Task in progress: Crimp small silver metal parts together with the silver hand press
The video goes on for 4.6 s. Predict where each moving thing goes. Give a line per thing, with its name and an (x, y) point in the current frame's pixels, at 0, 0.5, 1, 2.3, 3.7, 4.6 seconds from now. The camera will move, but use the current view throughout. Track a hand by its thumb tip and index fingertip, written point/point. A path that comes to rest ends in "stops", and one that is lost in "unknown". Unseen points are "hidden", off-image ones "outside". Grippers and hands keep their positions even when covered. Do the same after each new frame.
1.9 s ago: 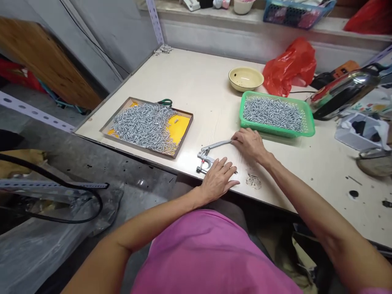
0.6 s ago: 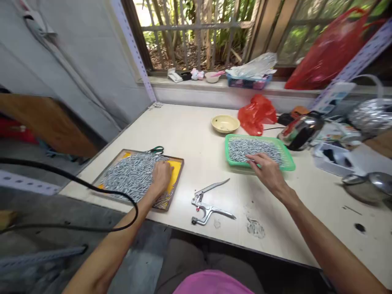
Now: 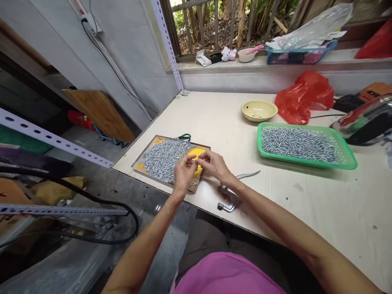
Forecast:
silver hand press: (230, 196) (230, 196) (231, 192) (228, 191) (232, 193) (242, 189)
small silver metal part: (195, 159) (186, 167) hidden (226, 199) hidden hidden
left hand: (198, 162)/(196, 157) (189, 171)/(188, 167) (204, 189)/(209, 185) (228, 200)/(224, 202) (239, 206)/(243, 193) (247, 195)/(245, 189)
right hand: (197, 160)/(199, 160) (189, 166)/(185, 168) (247, 200)/(241, 198) (261, 207)/(252, 202) (246, 205)/(244, 188) (253, 196)/(255, 192)

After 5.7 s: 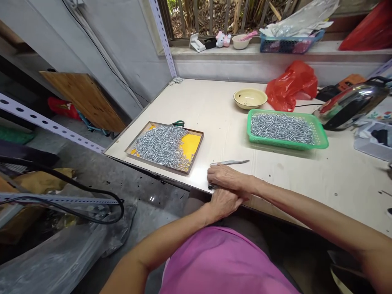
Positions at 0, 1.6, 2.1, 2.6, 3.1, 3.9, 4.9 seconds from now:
silver hand press: (216, 167) (218, 175) (217, 177) (216, 178) (215, 180) (220, 180) (223, 174)
right hand: (213, 183)/(213, 184) (233, 156)/(230, 153) unknown

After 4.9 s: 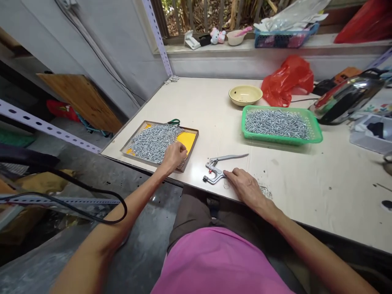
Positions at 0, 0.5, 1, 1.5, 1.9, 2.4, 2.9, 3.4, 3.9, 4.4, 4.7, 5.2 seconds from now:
silver hand press: (217, 171) (222, 172) (223, 172) (223, 171) (223, 175) (223, 175) (233, 174) (235, 174) (234, 173) (216, 174) stops
small silver metal part: (186, 150) (216, 175) (216, 176) (216, 178) (216, 180) (216, 181) hidden hidden hidden hidden hidden (276, 105)
left hand: (186, 153)/(188, 154) (217, 174)/(215, 177) (218, 176)/(214, 181) (218, 177)/(214, 180) (221, 182)/(215, 184) (220, 182)/(215, 185) (232, 180)/(236, 165) (235, 178)/(233, 170) (235, 181)/(237, 169) (249, 200)/(248, 186) (246, 201)/(245, 185) (190, 156)/(191, 158)
right hand: (233, 179)/(225, 174) (238, 176)/(231, 173) (238, 176)/(232, 174) (238, 175)/(232, 174) (234, 176)/(230, 165) (236, 178)/(235, 163) (239, 180)/(237, 167) (241, 177)/(242, 174) (241, 172)/(241, 167) (227, 164)/(226, 164) (206, 178)/(206, 180) (276, 108)/(273, 106)

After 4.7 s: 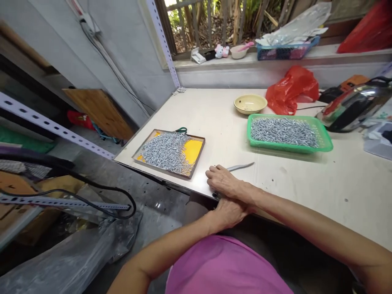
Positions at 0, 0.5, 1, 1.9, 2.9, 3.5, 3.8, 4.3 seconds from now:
silver hand press: (220, 181) (222, 181) (223, 180) (228, 177) (221, 178) (226, 180) stops
small silver metal part: hidden hidden hidden (222, 180) (220, 184) (220, 187) stops
left hand: (254, 209)/(252, 193) (197, 162)/(198, 165) (191, 162)/(192, 165) (224, 178)/(220, 182) (222, 186)/(220, 190) (221, 188)/(220, 192) (220, 189)/(219, 193) (223, 187)/(218, 193)
right hand: (212, 185)/(213, 186) (281, 117)/(278, 115) (239, 187)/(234, 184) (247, 180)/(242, 181) (237, 188)/(234, 164) (242, 189)/(236, 159) (240, 187)/(235, 160) (241, 186)/(240, 168)

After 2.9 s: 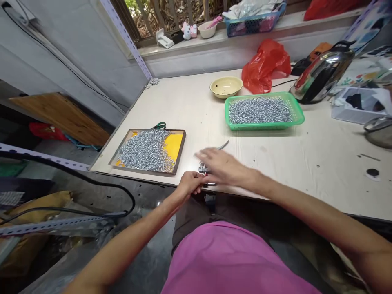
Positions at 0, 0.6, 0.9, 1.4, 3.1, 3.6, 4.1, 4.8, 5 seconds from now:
silver hand press: (205, 170) (210, 171) (210, 173) (209, 173) (219, 167) (213, 181) (203, 175) (203, 173) (204, 171)
left hand: (207, 178)/(205, 183) (206, 180)/(205, 184) (205, 181)/(204, 186) (207, 179)/(203, 185) (222, 171)/(217, 166) (222, 172)/(217, 170) (222, 183)/(222, 184) (196, 174)/(191, 176) (194, 175)/(191, 177)
right hand: (221, 177)/(216, 154) (226, 177)/(216, 148) (224, 176)/(216, 149) (225, 174)/(222, 157) (220, 171)/(216, 166) unknown

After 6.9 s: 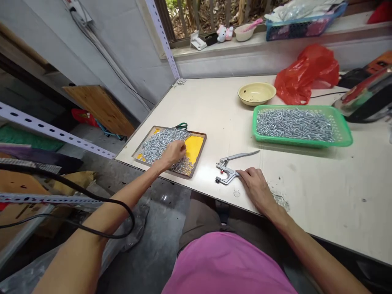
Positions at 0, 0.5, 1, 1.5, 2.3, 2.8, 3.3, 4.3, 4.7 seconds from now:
silver hand press: (228, 171) (228, 169) (228, 171) (228, 180) (228, 181) (240, 179) (238, 176) (221, 177) (219, 178)
small silver metal part: (185, 147) (219, 171) (222, 174) (222, 185) (220, 188) hidden hidden (216, 185) hidden
left hand: (185, 152)/(186, 153) (220, 170)/(219, 172) (227, 176)/(219, 178) (228, 189)/(217, 191) (224, 188)/(218, 193) (238, 186)/(243, 168) (242, 180)/(238, 172) (258, 203)/(257, 190) (255, 208)/(254, 196)
right hand: (243, 177)/(235, 172) (244, 176)/(237, 171) (243, 176)/(237, 172) (241, 186)/(239, 161) (243, 186)/(240, 173) (245, 188)/(242, 166) (245, 178)/(247, 174) (240, 160)/(240, 161) (208, 184)/(207, 187)

